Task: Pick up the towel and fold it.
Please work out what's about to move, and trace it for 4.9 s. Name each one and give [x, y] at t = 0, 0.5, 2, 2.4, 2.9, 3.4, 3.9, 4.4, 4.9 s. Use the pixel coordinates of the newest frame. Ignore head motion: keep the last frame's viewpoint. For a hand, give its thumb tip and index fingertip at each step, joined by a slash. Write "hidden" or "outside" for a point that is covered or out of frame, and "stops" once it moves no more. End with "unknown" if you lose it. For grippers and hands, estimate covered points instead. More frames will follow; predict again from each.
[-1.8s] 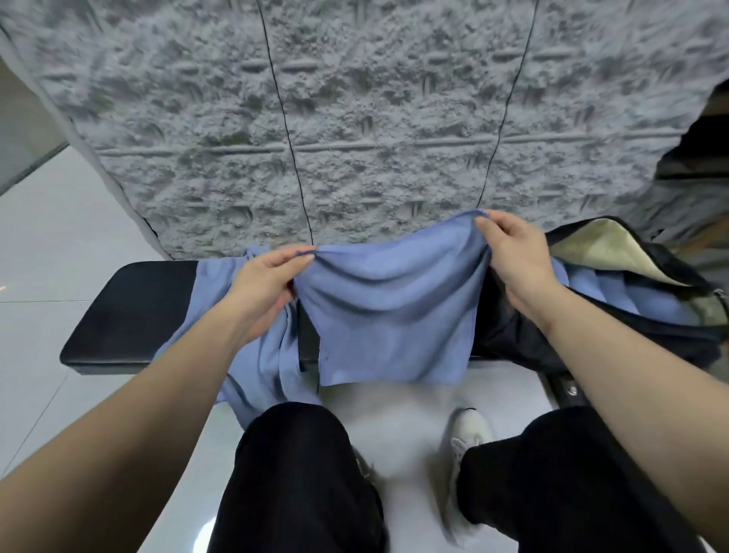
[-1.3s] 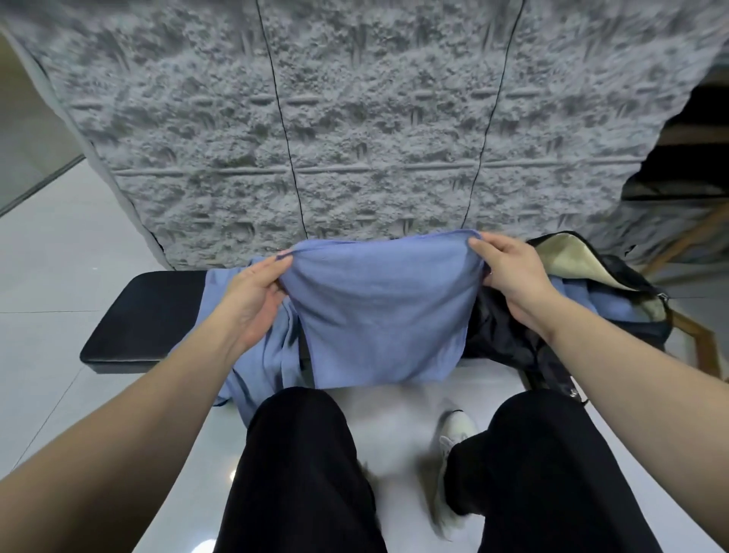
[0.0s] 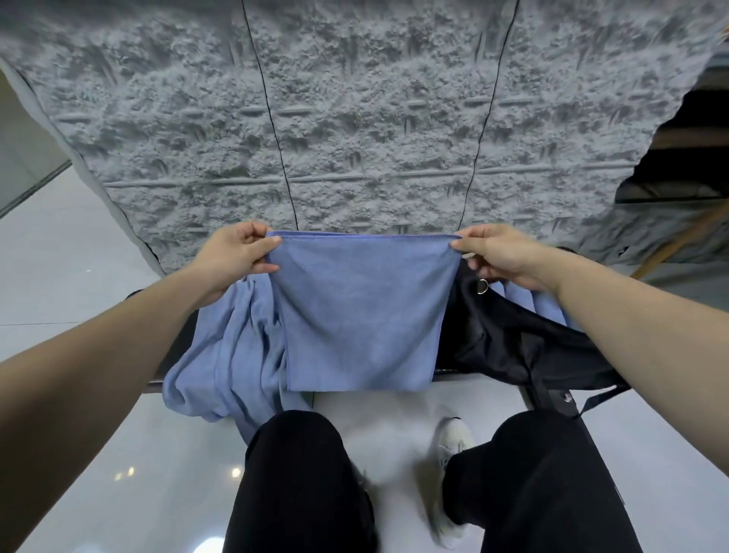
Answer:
blue towel: [362, 310] [359, 212] [366, 351] [366, 345] [366, 336] [368, 336] [371, 335] [371, 338] [365, 319]
left hand: [280, 235]/[277, 239] [282, 169]/[277, 165] [297, 371]/[301, 370] [301, 344]/[303, 346] [309, 305]/[308, 306] [314, 305]/[312, 307] [310, 306]/[309, 304] [317, 311]/[316, 308] [328, 269]/[338, 266]
right hand: [451, 244]/[452, 244] [451, 170]/[459, 166] [451, 368]/[450, 368] [445, 348]/[441, 349] [426, 298]/[423, 302] [420, 308]/[424, 305] [435, 306]/[429, 302] [409, 307]/[404, 291] [410, 311]/[414, 316]

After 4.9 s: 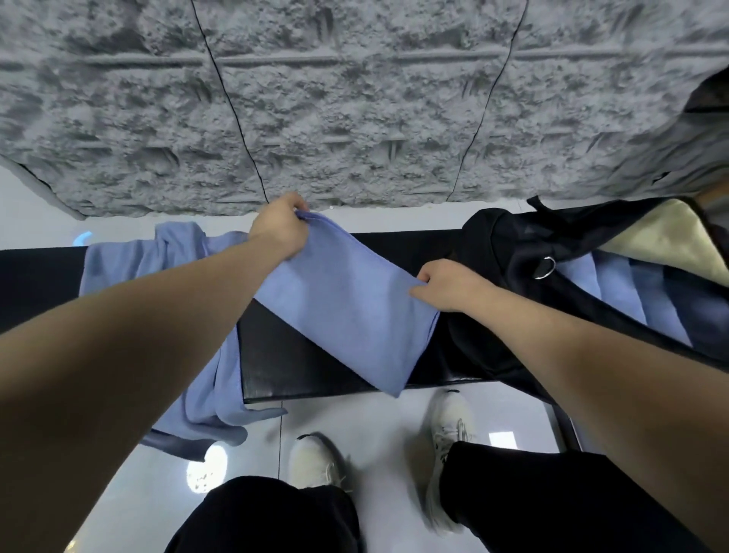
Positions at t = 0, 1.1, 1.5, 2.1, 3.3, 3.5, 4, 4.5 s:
blue towel: [347, 300] [355, 303] [361, 293] [359, 306] [363, 315] stops
left hand: [288, 220]/[303, 214] [305, 252]/[291, 230] [328, 250]/[318, 220] [308, 354]/[317, 319] [353, 396]/[369, 377] [347, 391]/[357, 382] [326, 374]/[344, 377] [325, 363]/[338, 367]
right hand: [415, 288]/[420, 295] [403, 318]/[408, 297] [399, 322]/[414, 306] [415, 360]/[427, 348] [407, 395]/[399, 380] [402, 384]/[400, 377] [408, 374]/[403, 365] [427, 378]/[414, 380]

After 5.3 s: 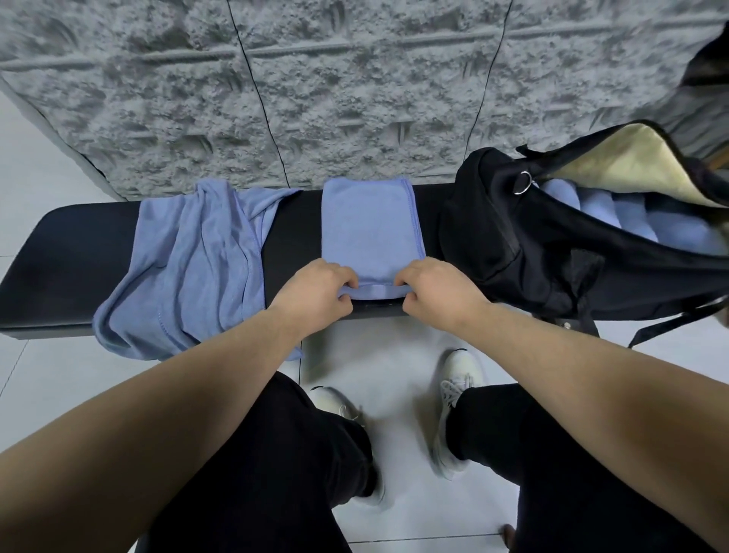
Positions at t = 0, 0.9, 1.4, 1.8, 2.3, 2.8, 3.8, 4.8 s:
blue towel: [371, 241] [373, 240] [374, 240] [377, 244] [378, 251] [376, 248] [379, 257] [381, 257]
left hand: [342, 289]/[353, 282] [344, 273]/[355, 269] [345, 285]/[356, 269] [350, 285]/[359, 269] [354, 288]/[350, 294] [344, 278]/[354, 269] [358, 292]/[361, 278] [355, 270]/[359, 267]
right hand: [416, 286]/[396, 277] [419, 271]/[402, 270] [417, 284]/[404, 273] [410, 287]/[397, 272] [403, 291]/[405, 287] [413, 271]/[399, 265] [408, 291]/[397, 270] [416, 273]/[396, 268]

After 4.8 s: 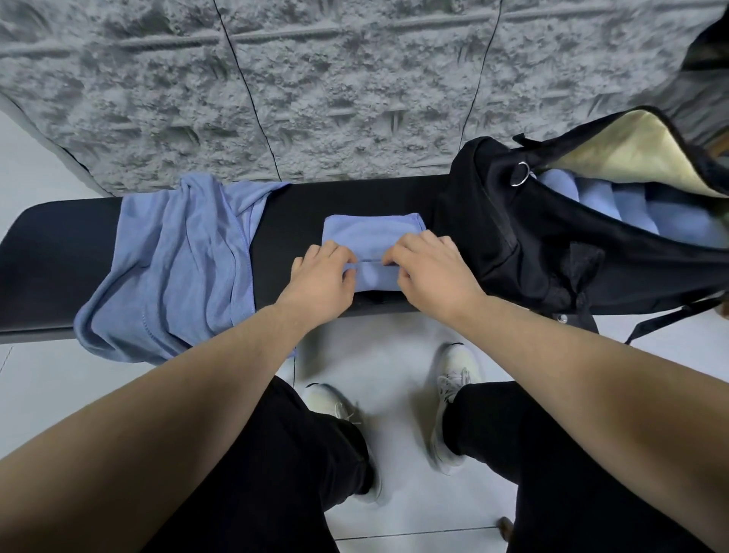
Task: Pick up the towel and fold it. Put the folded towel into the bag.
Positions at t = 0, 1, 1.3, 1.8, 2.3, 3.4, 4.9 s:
blue towel: [374, 253] [378, 269] [376, 269] [379, 268] [384, 280] [379, 267] [419, 231]
left hand: [346, 267]/[351, 264] [359, 290]/[366, 269] [354, 285]/[348, 291] [356, 284]/[367, 263] [363, 291]/[376, 276] [361, 274]/[374, 252] [436, 203]/[387, 182]
right hand: [410, 269]/[389, 264] [406, 291]/[384, 266] [403, 287]/[391, 269] [396, 287]/[380, 266] [402, 291]/[392, 286] [396, 273]/[383, 242] [418, 251]/[434, 225]

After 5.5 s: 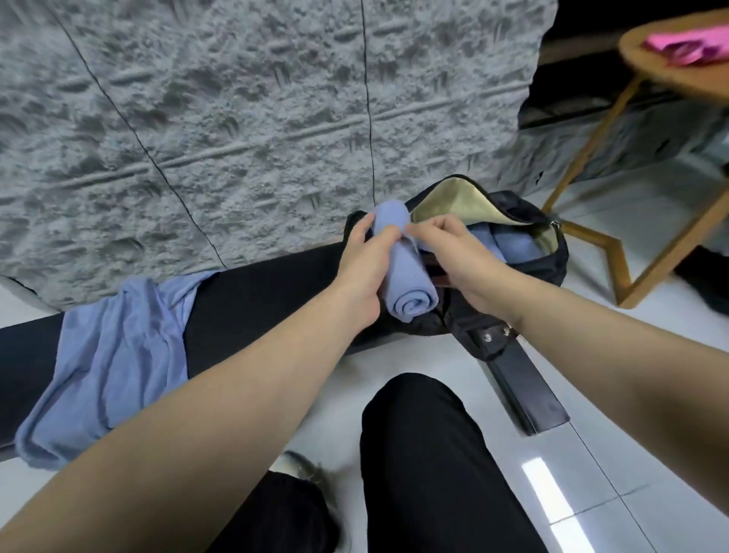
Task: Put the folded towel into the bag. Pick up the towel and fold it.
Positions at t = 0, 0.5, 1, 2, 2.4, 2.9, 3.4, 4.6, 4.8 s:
blue towel: [402, 262] [458, 245] [450, 243] [380, 256] [378, 265] hidden hidden hidden hidden
black duffel bag: [473, 260] [473, 260] [452, 276] [447, 265] [451, 261] [454, 261] [454, 260] [485, 249] [485, 249]
left hand: [400, 230]/[380, 216] [447, 226]/[450, 232] [405, 263]/[412, 259] [349, 270]/[365, 272] [355, 267]/[368, 270] [358, 267]/[370, 267] [357, 274]/[378, 261] [245, 351]/[263, 344] [216, 362]/[233, 347]
right hand: [402, 222]/[416, 235] [452, 220]/[445, 243] [428, 228]/[434, 239] [374, 240]/[367, 249] [361, 251]/[357, 258] [370, 253]/[368, 256] [370, 254]/[374, 266] [259, 322]/[257, 323] [230, 330]/[229, 333]

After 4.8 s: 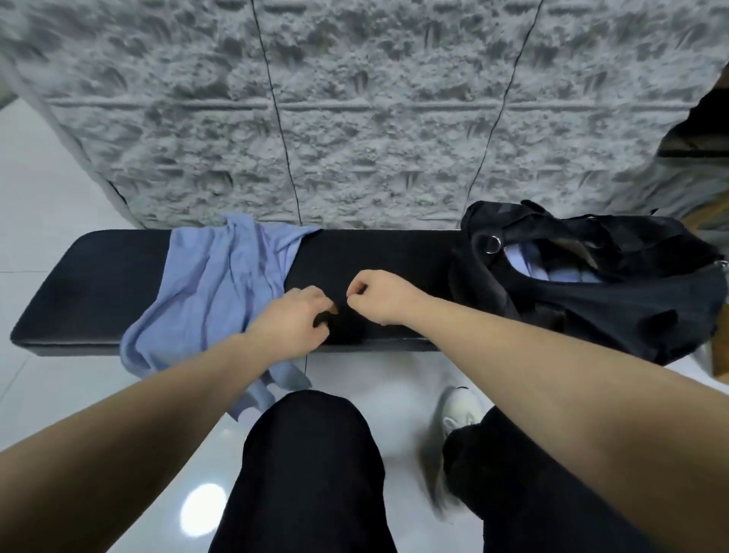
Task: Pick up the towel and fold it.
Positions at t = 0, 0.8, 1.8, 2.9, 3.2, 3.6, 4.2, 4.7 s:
blue towel: [251, 285] [247, 285] [352, 284] [377, 271] [374, 257] [373, 284] [374, 286] [370, 292]
left hand: [322, 323]/[337, 312] [271, 287]/[267, 292] [321, 246]/[346, 271] [353, 222]/[346, 186] [352, 189]/[354, 167] [346, 220]/[342, 220] [339, 254]/[336, 257] [329, 262]/[330, 247]
right hand: [351, 296]/[347, 298] [266, 261]/[279, 282] [363, 249]/[345, 253] [395, 232]/[387, 213] [398, 196]/[392, 173] [396, 223]/[394, 225] [402, 260]/[398, 261] [406, 268]/[413, 251]

